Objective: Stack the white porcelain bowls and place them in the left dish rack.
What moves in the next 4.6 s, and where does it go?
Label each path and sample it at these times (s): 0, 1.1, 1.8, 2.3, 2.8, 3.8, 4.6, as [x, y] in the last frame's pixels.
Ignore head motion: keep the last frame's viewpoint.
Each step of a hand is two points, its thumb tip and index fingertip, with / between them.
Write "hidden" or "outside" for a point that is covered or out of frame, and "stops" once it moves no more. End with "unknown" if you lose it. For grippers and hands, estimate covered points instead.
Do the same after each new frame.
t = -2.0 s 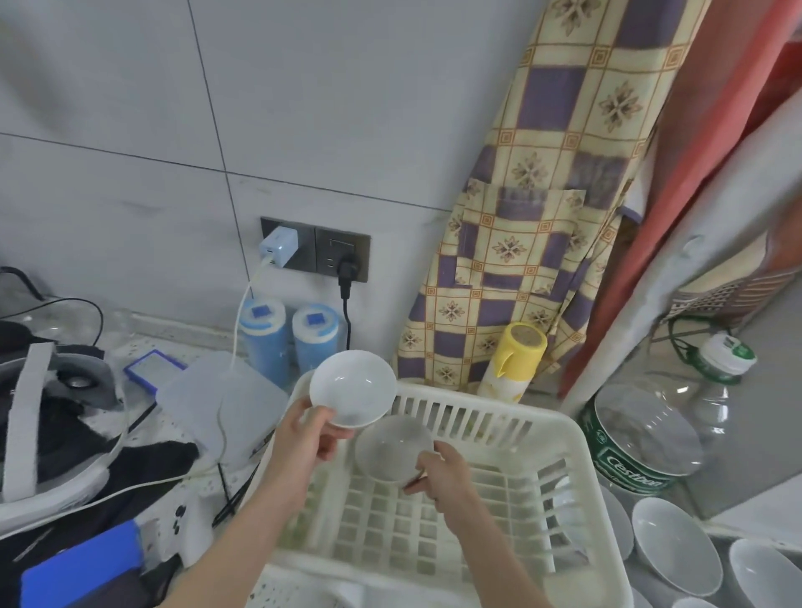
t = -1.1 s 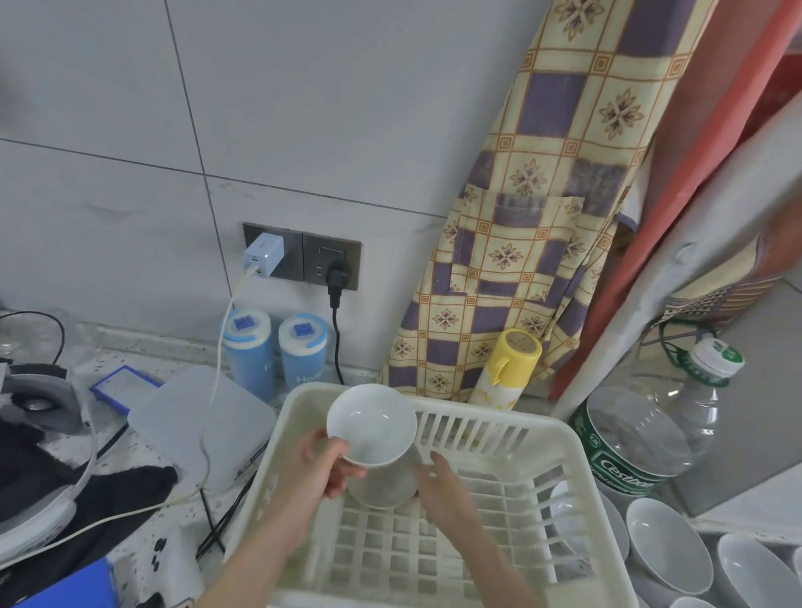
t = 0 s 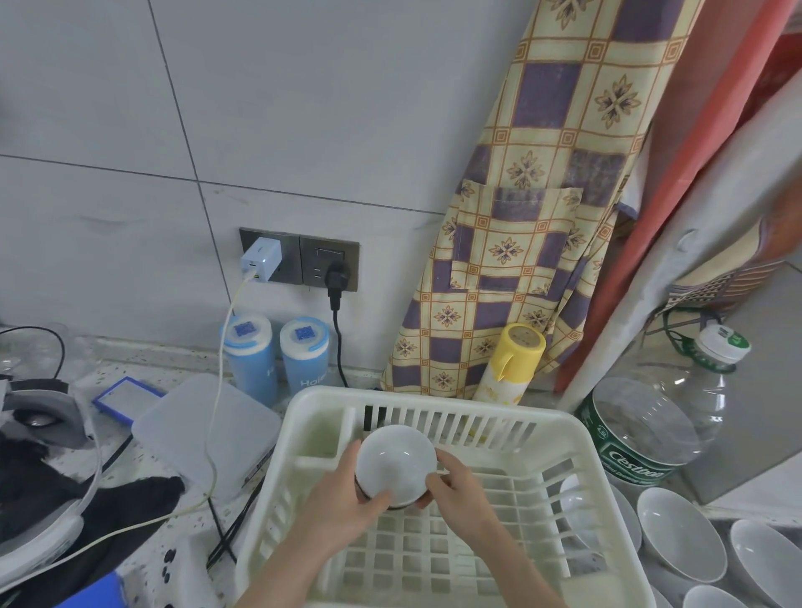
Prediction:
white porcelain bowl: [396, 465] [392, 467] [396, 472] [391, 490] stops
white porcelain bowl: hidden hidden outside outside outside outside [391, 545]
white bowl with red emblem: hidden hidden outside outside outside outside [586, 520]
left hand: [392, 488]/[372, 435] [388, 499]/[364, 438] [371, 463]/[377, 451] outside outside outside [348, 601]/[365, 551]
right hand: [429, 480]/[418, 450] [419, 485]/[412, 477] [443, 529]/[446, 496] outside outside outside [613, 573]/[609, 563]

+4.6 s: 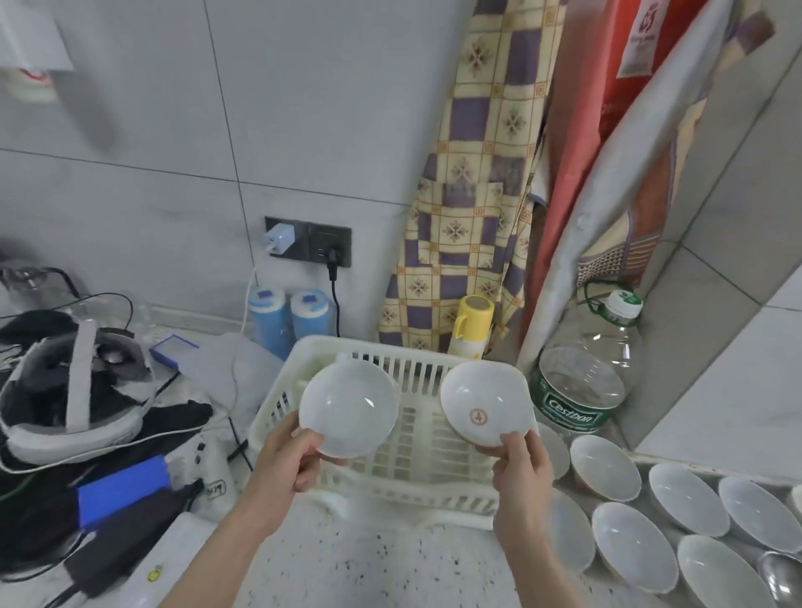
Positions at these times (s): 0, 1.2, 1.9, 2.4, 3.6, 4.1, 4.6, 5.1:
white porcelain bowl: [348, 407] [333, 358] [338, 365] [345, 372] [368, 384] stops
white bowl with red emblem: [486, 404] [381, 391] [380, 395] [382, 401] [367, 412] stops
left hand: [318, 441]/[332, 413] [313, 376]/[318, 364] [318, 379]/[320, 367] [322, 384]/[324, 371] [343, 397]/[341, 368] [344, 401]/[350, 382] [347, 407]/[357, 380] [313, 371]/[312, 371]
right hand: [501, 437]/[497, 427] [398, 403]/[381, 408] [396, 402]/[382, 402] [395, 387]/[406, 387] [395, 402]/[393, 389] [394, 404]/[399, 395] [388, 400]/[391, 395] [419, 406]/[436, 396]

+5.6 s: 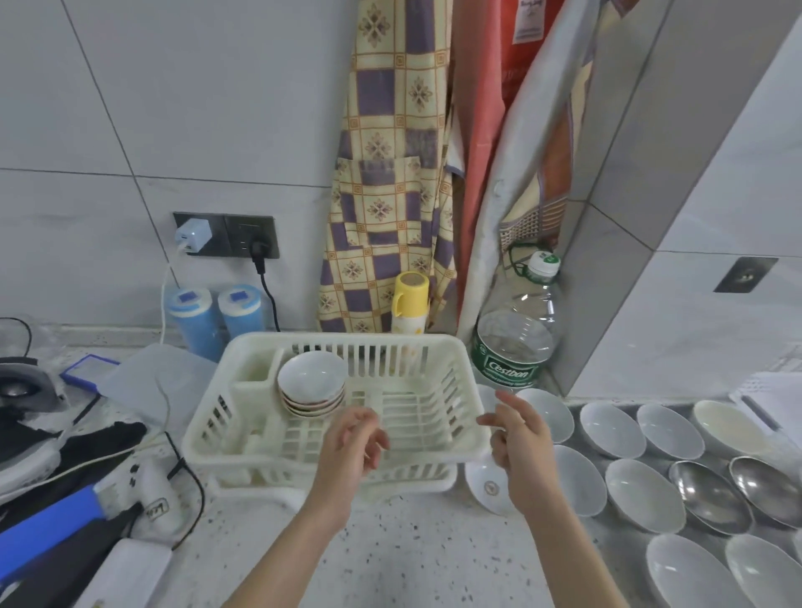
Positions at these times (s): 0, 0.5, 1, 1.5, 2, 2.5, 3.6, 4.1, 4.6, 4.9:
white bowl with red emblem: [490, 484] [490, 484] [498, 478] [505, 492] [452, 467] [301, 387] [279, 356] [308, 354] [377, 366] [396, 357]
white porcelain bowl: [578, 480] [578, 480] [568, 479] [584, 493] [532, 408] [389, 381] [379, 388] [379, 405] stops
left hand: [377, 418]/[380, 430] [490, 499]/[491, 515] [491, 507]/[490, 503] [487, 524]/[490, 514] [419, 502]/[428, 503] [273, 423]/[278, 409] [266, 382]/[271, 380] [288, 375]/[292, 372] [352, 371]/[359, 376] [348, 390]/[357, 400]
right hand: [500, 408]/[493, 393] [565, 513]/[548, 525] [578, 510]/[573, 515] [603, 533]/[595, 531] [549, 454]/[541, 448] [409, 391]/[405, 394] [399, 407]/[403, 403] [404, 369]/[400, 370] [404, 374]/[395, 374] [416, 376]/[410, 372]

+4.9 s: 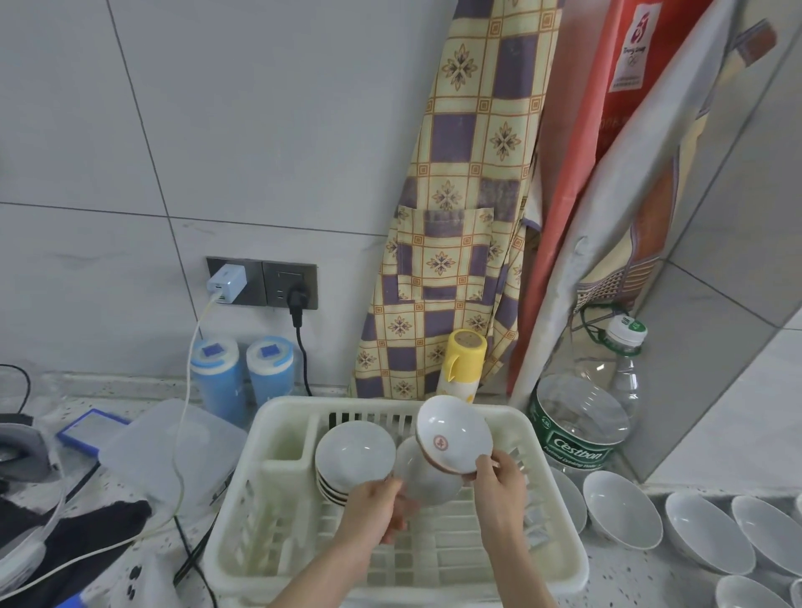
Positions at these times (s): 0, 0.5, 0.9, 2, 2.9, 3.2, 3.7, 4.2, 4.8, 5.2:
white bowl with red emblem: [454, 435] [435, 458] [430, 467] [432, 466] [428, 478] stops
white porcelain bowl: [569, 503] [569, 503] [569, 503] [569, 503] [569, 503] [569, 503] [554, 498] [593, 537] [652, 521] [447, 476]
white porcelain bowl: [623, 509] [623, 509] [623, 509] [623, 509] [623, 509] [623, 509] [630, 508] [694, 524] outside [644, 457]
left hand: [401, 478]/[410, 491] [422, 489]/[420, 494] [418, 492]/[421, 500] [416, 508]/[420, 514] [669, 593]/outside [605, 550]/[605, 559] [559, 529]/[549, 523] [583, 571]/[583, 569] [619, 555]/[607, 527] [425, 518]/[428, 500]
right hand: [481, 462]/[472, 455] [465, 473]/[462, 465] [461, 479]/[462, 471] [469, 477]/[457, 496] [698, 548]/[688, 529] [663, 552]/[656, 557] [637, 546]/[630, 536] [685, 566]/[675, 562] [769, 503]/[750, 500] [608, 481]/[600, 492]

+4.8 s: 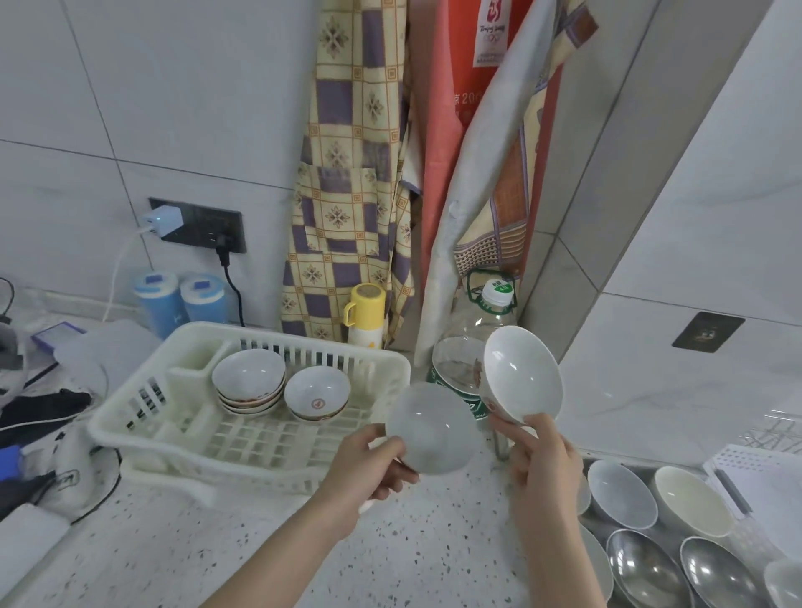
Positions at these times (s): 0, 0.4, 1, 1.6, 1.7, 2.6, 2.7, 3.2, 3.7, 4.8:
white porcelain bowl: [431, 429] [285, 380] [223, 360] [228, 362] [228, 363] [293, 366] [303, 371] [318, 372] [311, 380] [318, 382]
white porcelain bowl: [521, 375] [406, 365] [325, 377] [319, 387] [318, 389] [310, 407] stops
left hand: [400, 452]/[405, 435] [260, 408]/[269, 397] [199, 381]/[207, 368] [204, 381]/[211, 367] [204, 381]/[212, 367] [267, 377]/[277, 370] [276, 380]/[288, 374] [286, 396]/[288, 406] [289, 393]/[290, 409] [295, 398]/[292, 408]
right hand: [523, 422]/[515, 421] [415, 399]/[404, 406] [333, 398]/[320, 402] [328, 402]/[323, 405] [328, 404]/[323, 406] [321, 381]/[314, 380] [326, 391]/[324, 380] [335, 396]/[334, 388] [332, 399]/[329, 397] [329, 394]/[338, 405]

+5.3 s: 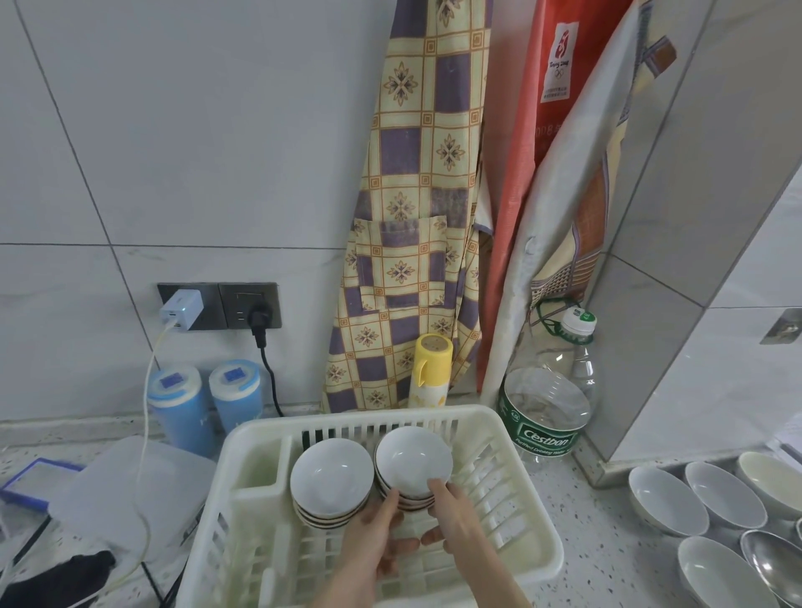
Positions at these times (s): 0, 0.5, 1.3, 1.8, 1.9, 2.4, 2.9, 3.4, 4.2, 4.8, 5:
white porcelain bowl: hidden hidden outside outside outside outside outside outside [368, 516] [277, 489] [275, 489]
white porcelain bowl: hidden hidden outside outside outside outside outside outside [477, 506] [392, 541] [392, 544]
left hand: [397, 487]/[396, 499] [399, 492]/[403, 509] [516, 586]/[529, 590] outside outside outside outside outside [341, 565]/[337, 524] [262, 543]/[255, 511] [264, 536]/[251, 508]
right hand: [431, 482]/[429, 483] [442, 469]/[435, 482] [599, 550]/[592, 520] outside outside outside outside outside [518, 543]/[517, 515] [431, 528]/[427, 558] [432, 536]/[424, 566]

